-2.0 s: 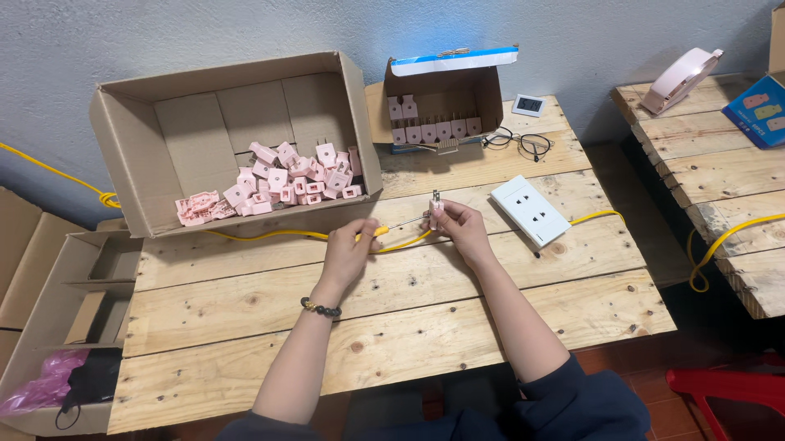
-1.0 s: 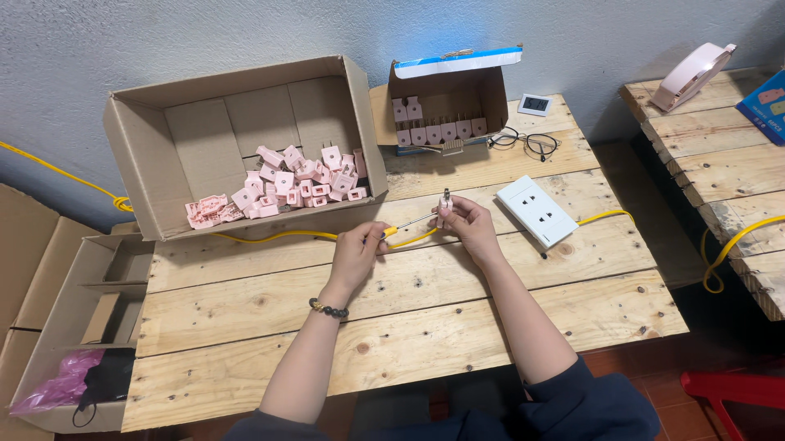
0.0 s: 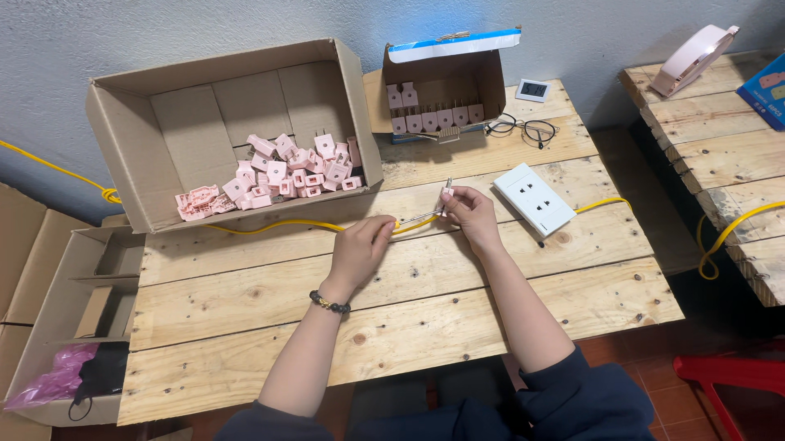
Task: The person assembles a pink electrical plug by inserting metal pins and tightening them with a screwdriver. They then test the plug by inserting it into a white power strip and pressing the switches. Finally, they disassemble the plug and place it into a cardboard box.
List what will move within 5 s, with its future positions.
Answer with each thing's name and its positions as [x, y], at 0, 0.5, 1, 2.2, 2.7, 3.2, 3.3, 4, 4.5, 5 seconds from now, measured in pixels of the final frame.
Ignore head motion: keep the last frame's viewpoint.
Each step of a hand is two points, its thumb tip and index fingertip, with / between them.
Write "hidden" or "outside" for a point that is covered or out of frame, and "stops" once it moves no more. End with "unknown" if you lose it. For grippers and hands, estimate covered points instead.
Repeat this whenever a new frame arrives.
yellow-handled screwdriver: [396, 224] [388, 215] [393, 218] [387, 216] [385, 217] [385, 216] [385, 215] [390, 220] [409, 238] [400, 228]
pink plug shell half: [440, 202] [439, 196] [434, 198] [433, 198] [431, 198] [430, 203] [433, 200] [463, 188] stops
metal plug pin: [448, 184] [449, 176] [441, 179] [438, 182] [436, 182] [435, 185] [438, 182] [443, 183] [435, 187] [417, 172]
metal plug pin: [450, 184] [457, 180] [450, 182] [442, 182] [438, 182] [437, 186] [441, 183] [445, 183] [437, 187] [420, 172]
left hand: [393, 220]/[397, 217] [389, 219]/[386, 208] [390, 225]/[390, 214] [380, 224]/[383, 203] [380, 212]/[384, 207] [376, 211]/[384, 212] [379, 214]/[382, 204] [389, 221]/[388, 213] [407, 243]/[408, 232] [393, 227]/[399, 220]
right hand: [436, 190]/[441, 183] [449, 186]/[438, 175] [443, 195]/[434, 175] [436, 200]/[438, 173] [433, 201]/[434, 174] [430, 200]/[432, 176] [431, 200]/[433, 176] [435, 190]/[439, 185] [436, 193]/[433, 181] [445, 191]/[460, 173]

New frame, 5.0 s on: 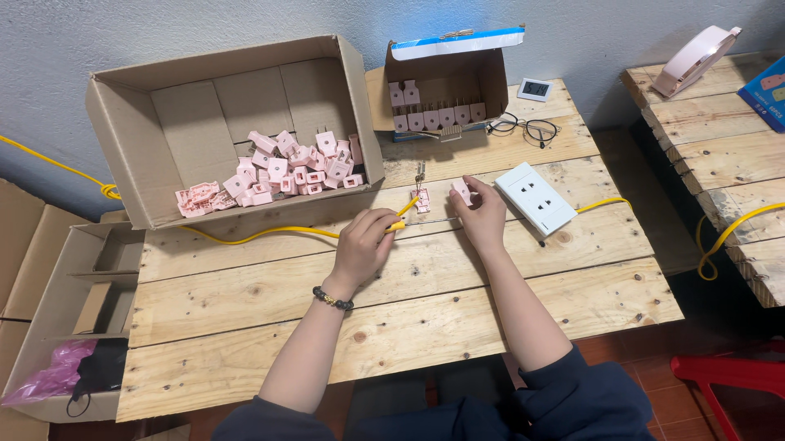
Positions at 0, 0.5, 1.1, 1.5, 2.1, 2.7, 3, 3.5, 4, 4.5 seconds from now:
yellow-handled screwdriver: [402, 225] [402, 224] [400, 222] [406, 229] [392, 215] stops
pink plug shell half: [461, 191] [472, 190] [487, 195] stops
metal plug pin: [420, 169] [424, 177] [422, 173] [433, 187] [434, 190] stops
metal plug pin: [423, 169] [427, 177] [424, 174] [435, 187] [443, 194] [443, 193] [442, 193] [440, 196] stops
left hand: [395, 224]/[402, 217] [393, 224]/[400, 218] [391, 222]/[398, 215] [397, 229]/[405, 223] [391, 224]/[391, 203] [385, 224]/[387, 214] [385, 224]/[388, 215] [386, 223]/[389, 214] [380, 221]/[386, 210] [383, 216]/[386, 208]
right hand: [448, 189]/[462, 171] [451, 194]/[469, 175] [419, 221]/[433, 187] [443, 193]/[437, 184] [437, 191]/[434, 185] stops

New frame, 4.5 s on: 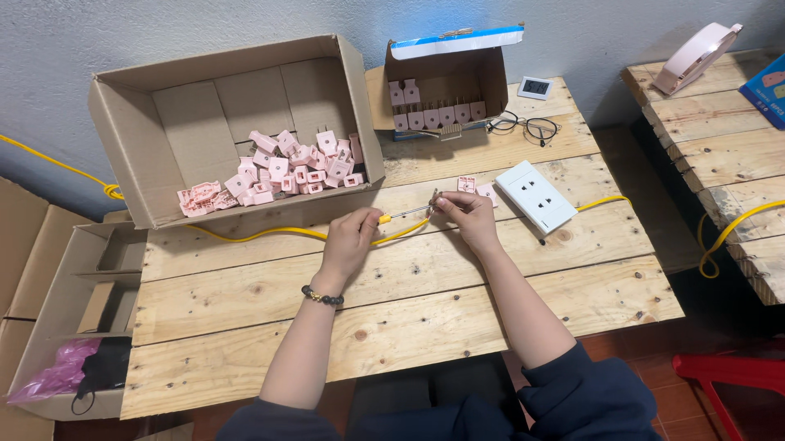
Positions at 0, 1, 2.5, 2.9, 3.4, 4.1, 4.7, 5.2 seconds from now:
yellow-handled screwdriver: [389, 218] [399, 243] [387, 216] [385, 214] [387, 218] [383, 212] [403, 233] [396, 223]
left hand: [383, 216]/[386, 208] [396, 239]/[394, 232] [384, 223]/[388, 213] [378, 220]/[385, 212] [381, 222]/[386, 207] [387, 216]/[385, 213] [399, 235]/[399, 227] [396, 229]/[390, 228]
right hand: [434, 195]/[433, 189] [434, 192]/[433, 193] [436, 194]/[431, 191] [434, 196]/[431, 192] [432, 202]/[430, 198] [434, 193]/[433, 188] [438, 192]/[435, 191] [445, 187]/[447, 181]

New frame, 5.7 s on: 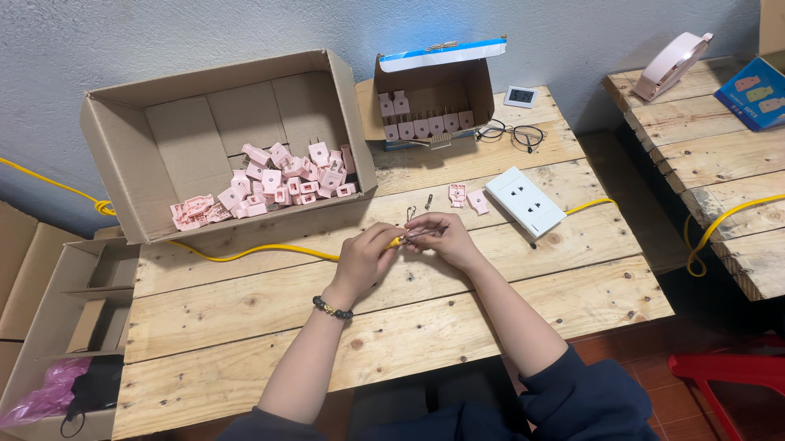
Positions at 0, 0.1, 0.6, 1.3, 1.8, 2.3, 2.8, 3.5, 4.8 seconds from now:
pink plug shell half: [478, 202] [478, 202] [478, 202] [473, 203] [439, 201] [410, 237] [411, 238] [412, 240] [444, 204]
metal plug pin: [408, 236] [408, 237] [407, 236] [406, 236] [404, 235] [403, 237] [403, 236] hidden [431, 194]
left hand: [397, 243]/[405, 234] [398, 244]/[405, 236] [393, 242]/[400, 235] [390, 241]/[398, 237] [389, 241]/[396, 236] [391, 240]/[396, 235] [388, 239]/[395, 237] [389, 240]/[396, 236] [393, 232]/[391, 222]
right hand: [404, 238]/[402, 224] [403, 239]/[401, 225] [418, 215]/[415, 207] [464, 202]/[468, 187] [447, 196]/[439, 195] [405, 245]/[399, 230] [405, 246]/[401, 232] [404, 243]/[401, 233] [433, 201]/[436, 190]

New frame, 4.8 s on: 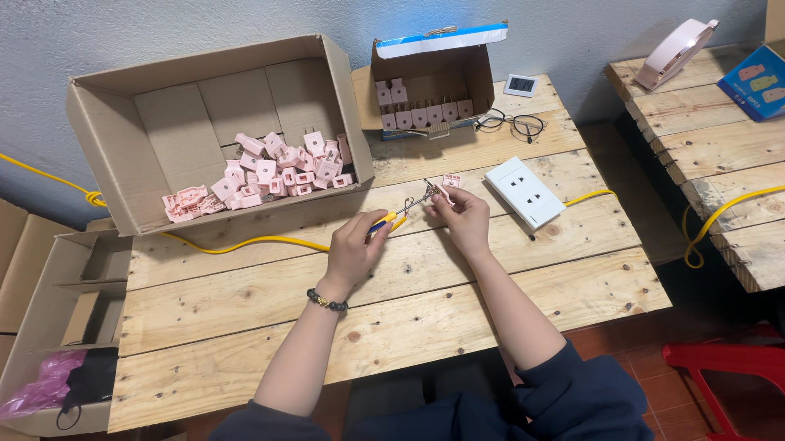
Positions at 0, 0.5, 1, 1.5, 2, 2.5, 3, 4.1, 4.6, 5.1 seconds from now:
yellow-handled screwdriver: [394, 217] [390, 217] [385, 219] [384, 221] [392, 219] [391, 224] [380, 215] [381, 215] [369, 211] [394, 240]
pink plug shell half: [443, 196] [440, 199] [441, 198] [439, 199] [440, 199] [440, 199] [482, 181] hidden [439, 194] [411, 221]
metal plug pin: [429, 185] [428, 189] [428, 190] [427, 190] [428, 189] [428, 189] [481, 166] hidden [433, 185] hidden
left hand: [390, 224]/[388, 214] [385, 219]/[385, 213] [385, 221]/[379, 203] [386, 222]/[379, 199] [387, 224]/[385, 200] [390, 227]/[385, 203] [378, 217]/[374, 198] [378, 216]/[377, 202] [378, 212]/[370, 202] [400, 231]/[400, 211]
right hand: [431, 192]/[434, 181] [431, 197]/[433, 186] [432, 197]/[433, 188] [433, 199]/[434, 188] [433, 199]/[435, 189] [433, 200]/[434, 189] [480, 173]/[474, 173] [419, 209]/[418, 200] [435, 188]/[431, 185] [406, 218]/[399, 219]

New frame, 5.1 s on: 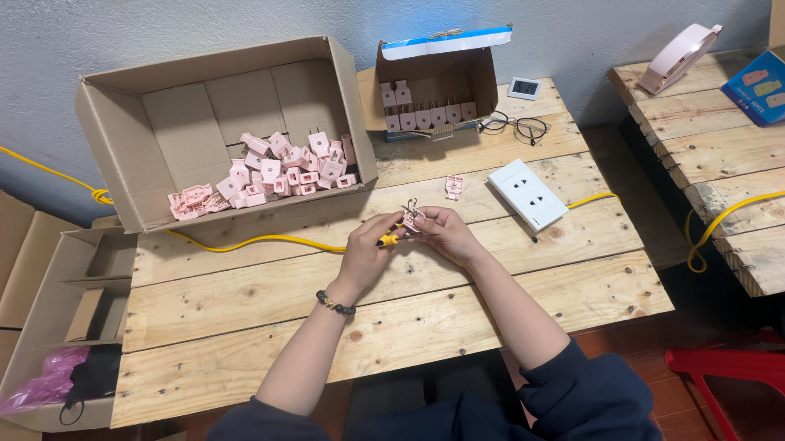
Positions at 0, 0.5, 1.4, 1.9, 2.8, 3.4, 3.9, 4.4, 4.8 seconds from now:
yellow-handled screwdriver: [396, 239] [396, 237] [396, 238] [396, 239] [396, 219] [398, 219] [394, 218] [392, 220] [391, 213]
pink plug shell half: [413, 220] [419, 214] [412, 220] [415, 222] [444, 187] [440, 192] stops
left hand: [402, 231]/[402, 210] [398, 228]/[403, 219] [389, 226]/[400, 221] [391, 225]/[400, 221] [397, 224]/[397, 210] [396, 225]/[398, 212] [394, 222]/[392, 217] [388, 218]/[384, 201] [386, 219]/[387, 206]
right hand: [408, 217]/[401, 218] [416, 205]/[408, 208] [408, 221]/[401, 218] [404, 228]/[404, 226] [435, 187]/[434, 176] [431, 189]/[431, 176] [429, 195]/[430, 181] stops

